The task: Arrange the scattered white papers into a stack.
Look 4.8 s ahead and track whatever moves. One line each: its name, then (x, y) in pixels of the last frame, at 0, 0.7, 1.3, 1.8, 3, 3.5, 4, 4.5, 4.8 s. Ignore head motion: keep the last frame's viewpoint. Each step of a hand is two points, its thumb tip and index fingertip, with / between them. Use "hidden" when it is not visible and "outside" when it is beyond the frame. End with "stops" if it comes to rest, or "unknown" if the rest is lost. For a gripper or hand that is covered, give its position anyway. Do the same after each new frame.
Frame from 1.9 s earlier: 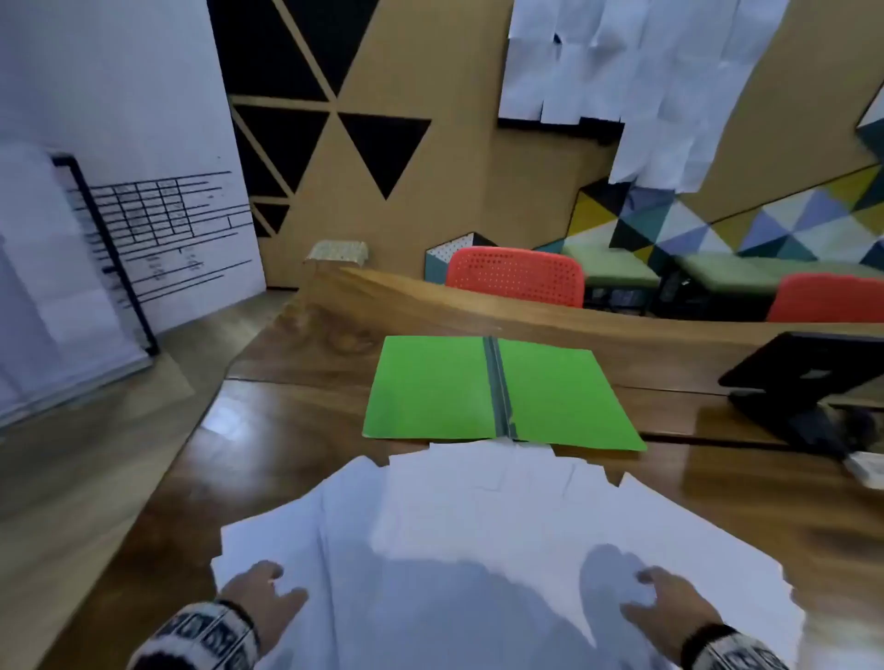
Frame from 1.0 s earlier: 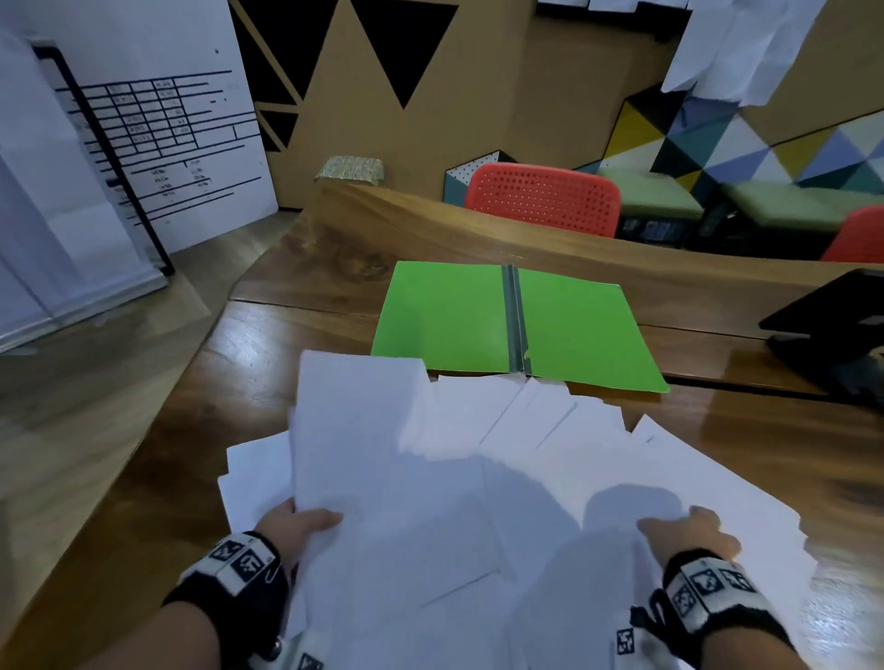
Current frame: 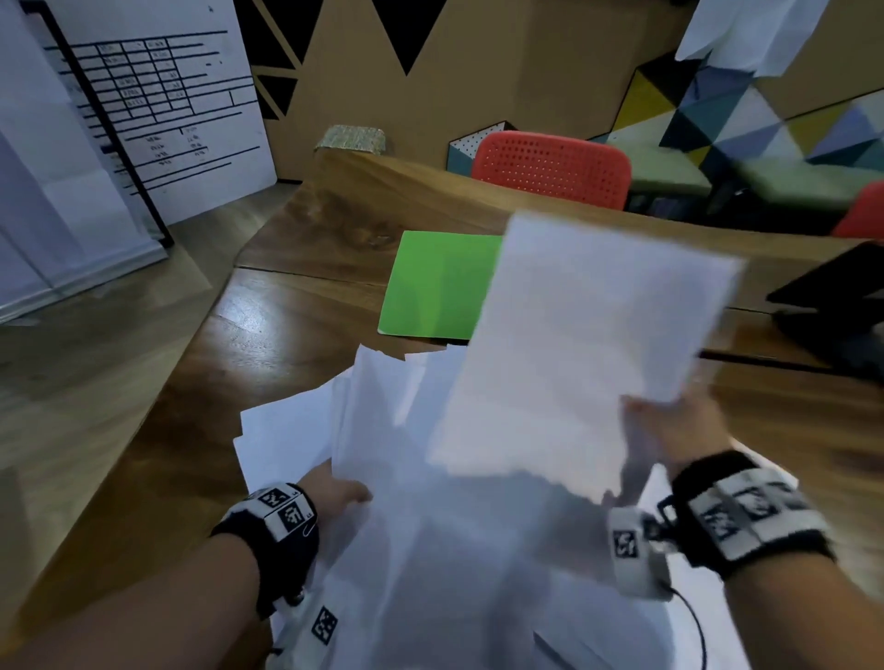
stack of white papers: (483, 483) (483, 504) (488, 496) (469, 492) (497, 491) (497, 474) (458, 497) (462, 501) (470, 498)
left hand: (379, 493)/(371, 473) (381, 489)/(372, 483) (370, 491)/(364, 480) (388, 464)/(377, 466) (388, 493)/(370, 479) (391, 445)/(359, 463) (386, 489)/(370, 479) (377, 490)/(365, 477) (378, 489)/(366, 477)
right hand: (613, 391)/(626, 393) (658, 533)/(743, 516) (676, 492)/(678, 491) (565, 459)/(560, 449) (727, 509)/(741, 523) (620, 441)/(636, 452) (556, 478)/(571, 467) (641, 546)/(652, 544) (639, 514)/(649, 508)

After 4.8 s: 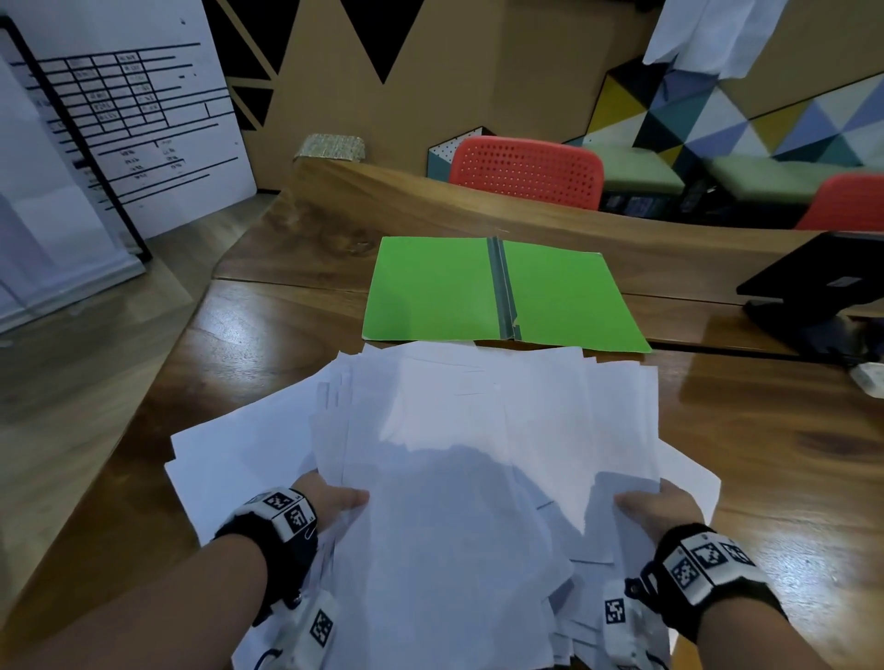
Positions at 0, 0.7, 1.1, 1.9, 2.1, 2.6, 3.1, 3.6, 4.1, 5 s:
stack of white papers: (456, 497) (460, 485) (460, 475) (446, 507) (447, 508) (455, 500) (458, 484) (426, 489) (439, 494) (443, 498)
left hand: (364, 493)/(352, 482) (369, 498)/(354, 484) (372, 452)/(348, 467) (369, 489)/(353, 478) (369, 489)/(351, 481) (367, 490)/(352, 481) (375, 494)/(355, 486) (385, 494)/(370, 481) (296, 475)/(234, 461) (354, 501)/(346, 488)
right hand: (620, 504)/(630, 498) (755, 399)/(766, 389) (567, 452)/(578, 445) (647, 495)/(656, 517) (655, 498)/(666, 523) (688, 481)/(696, 485) (641, 403)/(647, 388) (505, 487)/(548, 458) (529, 504)/(544, 500) (526, 518)/(532, 524)

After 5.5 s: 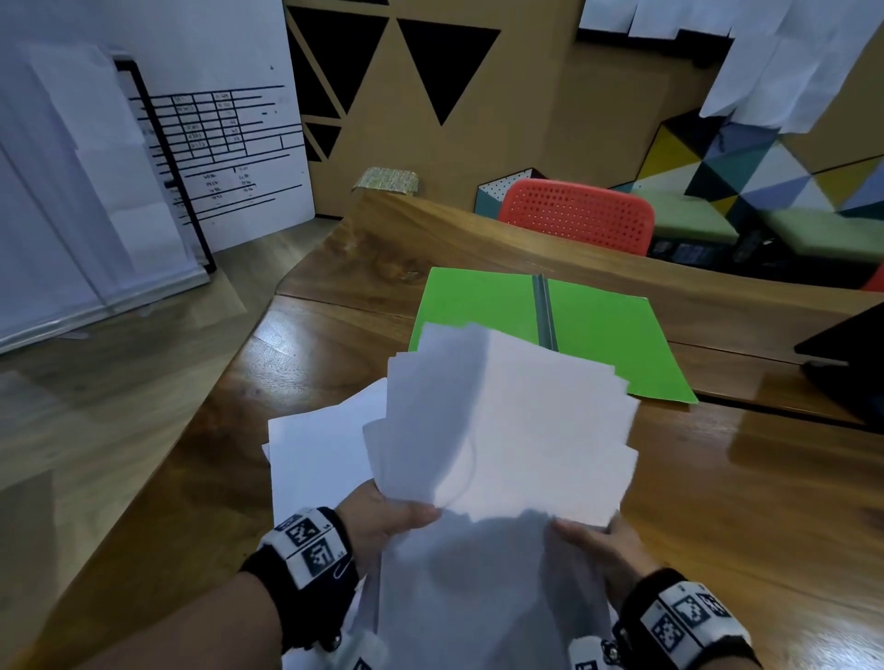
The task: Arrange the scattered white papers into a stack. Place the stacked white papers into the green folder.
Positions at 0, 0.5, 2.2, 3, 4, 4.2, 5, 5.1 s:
stack of white papers: (483, 504) (483, 526) (502, 512) (491, 518) (483, 490) (470, 503) (492, 465) (491, 460)
left hand: (441, 528)/(449, 495) (322, 499)/(295, 498) (344, 482)/(320, 462) (376, 491)/(351, 465) (381, 483)/(366, 495) (412, 513)/(389, 501) (412, 534)/(423, 500) (437, 490)/(431, 454)
right hand: (546, 537)/(553, 512) (579, 539)/(585, 547) (576, 531)/(592, 551) (568, 552)/(575, 540) (558, 500)/(562, 493) (535, 518)/(538, 506) (540, 540)/(548, 507) (532, 503)/(542, 482)

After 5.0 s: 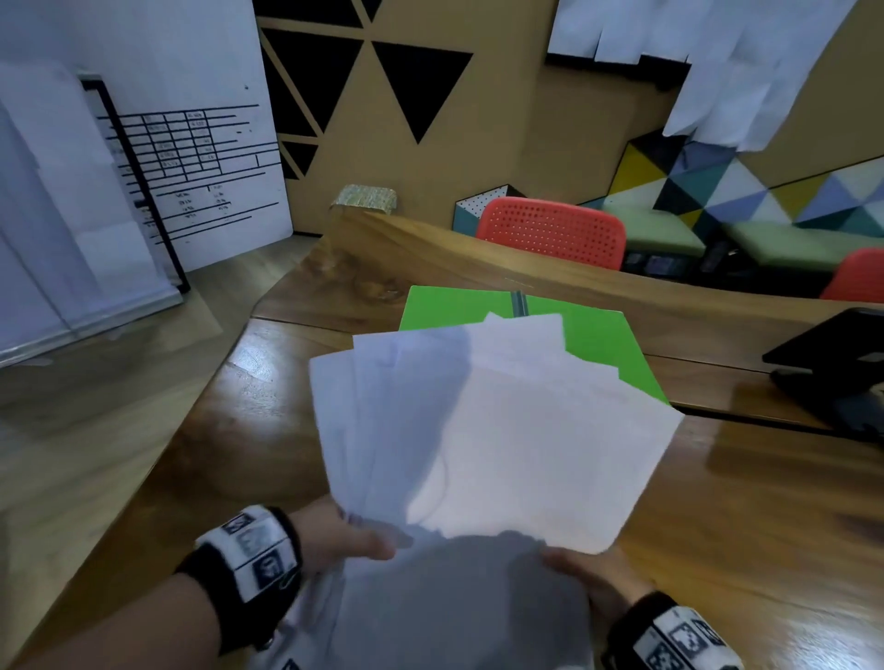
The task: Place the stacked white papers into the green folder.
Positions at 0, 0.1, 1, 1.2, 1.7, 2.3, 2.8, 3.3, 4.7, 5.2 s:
stack of white papers: (477, 490) (475, 485) (491, 380) (481, 404) (495, 385) (502, 421) (504, 433) (499, 429) (499, 400) (492, 422)
left hand: (396, 571)/(407, 530) (421, 522)/(413, 482) (422, 394)/(407, 368) (420, 419)/(392, 405) (420, 376)/(411, 351) (443, 358)/(418, 304) (425, 304)/(436, 306) (443, 388)/(425, 390) (437, 323)/(430, 317) (431, 331)/(422, 315)
right hand: (526, 568)/(533, 530) (518, 529)/(527, 504) (552, 412)/(583, 356) (556, 431)/(585, 384) (571, 413)/(576, 366) (590, 363)/(653, 322) (614, 341)/(616, 353) (571, 423)/(564, 379) (577, 357)/(620, 331) (626, 341)/(623, 351)

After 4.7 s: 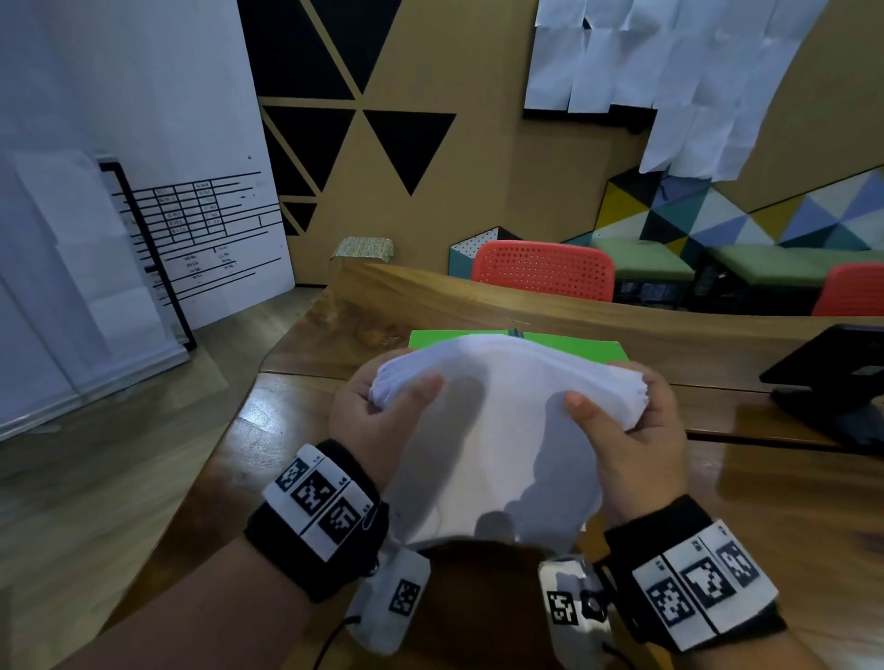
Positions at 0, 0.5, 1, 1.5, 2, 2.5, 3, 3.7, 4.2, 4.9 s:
stack of white papers: (500, 439) (495, 461) (500, 487) (496, 458) (497, 459) (495, 456) (494, 454) (490, 458) (498, 452) (490, 462)
left hand: (437, 371)/(430, 366) (432, 379)/(423, 364) (450, 398)/(418, 375) (447, 425)/(430, 407) (436, 384)/(423, 354) (421, 371)/(427, 373) (423, 356)/(421, 363) (409, 376)/(398, 374) (455, 409)/(433, 405) (454, 402)/(427, 385)
right hand: (568, 393)/(605, 368) (613, 376)/(612, 384) (570, 453)/(567, 407) (571, 416)/(622, 380) (595, 390)/(602, 370) (593, 385)/(597, 404) (612, 370)/(600, 393) (588, 377)/(587, 392) (553, 401)/(579, 404) (567, 407)/(578, 397)

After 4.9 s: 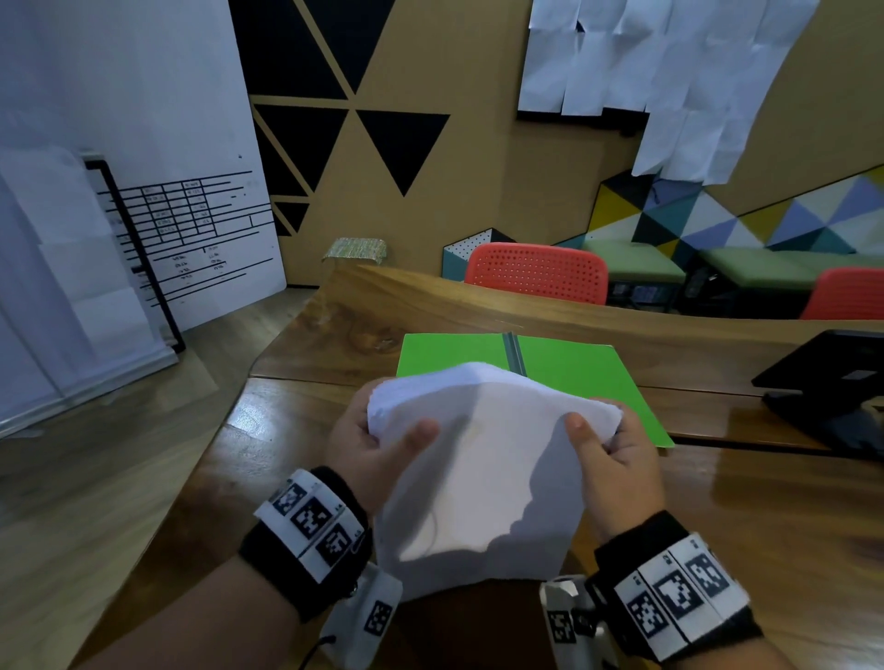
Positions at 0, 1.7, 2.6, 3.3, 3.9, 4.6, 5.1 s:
stack of white papers: (486, 474) (478, 493) (469, 496) (476, 494) (476, 491) (476, 478) (475, 485)
left hand: (450, 414)/(421, 394) (248, 452)/(159, 475) (364, 421)/(364, 417) (385, 437)/(373, 433) (358, 417)/(369, 418) (392, 450)/(373, 443) (372, 429)/(371, 423)
right hand: (564, 416)/(576, 407) (567, 474)/(576, 473) (587, 436)/(597, 442) (583, 448)/(585, 460) (594, 438)/(582, 449) (551, 475)/(568, 450) (588, 446)/(578, 456)

